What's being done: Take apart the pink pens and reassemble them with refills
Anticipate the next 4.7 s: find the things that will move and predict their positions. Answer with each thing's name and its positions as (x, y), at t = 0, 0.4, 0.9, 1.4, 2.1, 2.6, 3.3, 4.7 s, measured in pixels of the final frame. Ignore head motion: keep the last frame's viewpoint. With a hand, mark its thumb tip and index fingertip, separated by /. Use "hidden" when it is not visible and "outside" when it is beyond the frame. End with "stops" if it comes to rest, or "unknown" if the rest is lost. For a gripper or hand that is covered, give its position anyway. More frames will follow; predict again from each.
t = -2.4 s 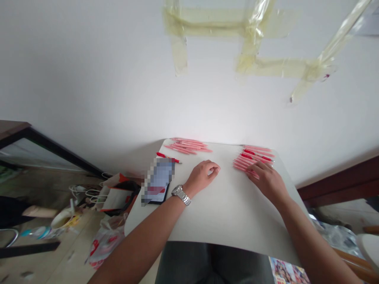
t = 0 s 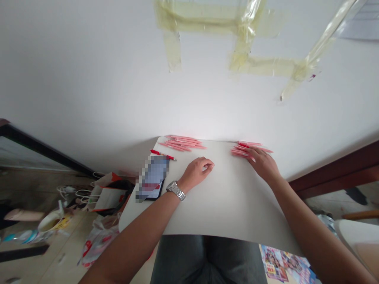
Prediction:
right hand: (250, 157)/(243, 148) (247, 153)/(245, 147) (248, 157)/(246, 148) (249, 158)/(247, 153) (249, 157)/(247, 153) (272, 148)/(268, 144) (271, 145)/(267, 145) (221, 159)/(225, 163)

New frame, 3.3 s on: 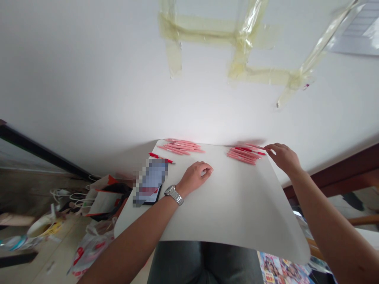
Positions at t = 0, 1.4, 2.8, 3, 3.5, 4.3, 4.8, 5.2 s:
pink pen: hidden hidden hidden hidden (172, 153) (204, 150) (213, 158) (212, 158)
left hand: (211, 170)/(212, 173) (211, 170)/(212, 173) (165, 150)/(167, 150) (165, 151)/(169, 151) (165, 152)/(168, 152) (200, 158)/(198, 159) (216, 163)/(214, 163) (214, 165)/(215, 164)
right hand: (268, 150)/(265, 150) (219, 163)/(223, 167) (220, 162)/(223, 166) (220, 162)/(223, 166) (221, 161)/(224, 166) (221, 162)/(223, 166) (222, 161)/(225, 166) (218, 166)/(216, 169)

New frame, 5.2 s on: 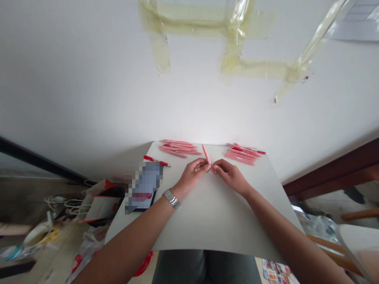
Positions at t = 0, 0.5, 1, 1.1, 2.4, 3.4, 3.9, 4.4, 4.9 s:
pink pen barrel: hidden hidden hidden hidden (237, 144) (245, 144) (246, 141) (239, 145) (238, 145)
left hand: (211, 166)/(212, 165) (207, 162)/(208, 159) (201, 157)/(203, 155) stops
right hand: (215, 168)/(213, 171) (216, 170)/(216, 171) (218, 174)/(218, 175) (218, 174)/(217, 175) (237, 143)/(243, 144) (248, 141)/(249, 143) (251, 136)/(251, 140) (235, 143)/(241, 147) (234, 142)/(240, 145)

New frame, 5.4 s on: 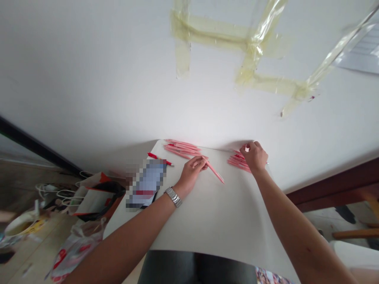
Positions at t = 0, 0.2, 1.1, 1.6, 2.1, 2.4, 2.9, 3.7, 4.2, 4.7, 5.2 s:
right hand: (245, 147)/(247, 149) (250, 141)/(251, 143) (237, 172)/(234, 170) (240, 175)/(238, 172) (236, 175)/(237, 177) (235, 176)/(237, 177) (236, 176)/(239, 178) (264, 172)/(266, 174) (262, 170)/(262, 173) (262, 171)/(263, 175) (243, 159)/(240, 160)

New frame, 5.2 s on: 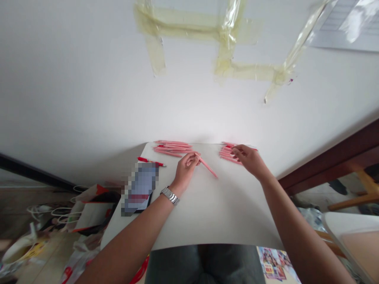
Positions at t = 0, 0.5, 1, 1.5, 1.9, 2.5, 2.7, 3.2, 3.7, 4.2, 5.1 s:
right hand: (234, 150)/(232, 151) (211, 167)/(209, 168) (213, 166)/(208, 167) (213, 166)/(210, 171) (211, 166)/(210, 169) (211, 166)/(209, 167) (214, 163)/(213, 174) (211, 167)/(210, 170) stops

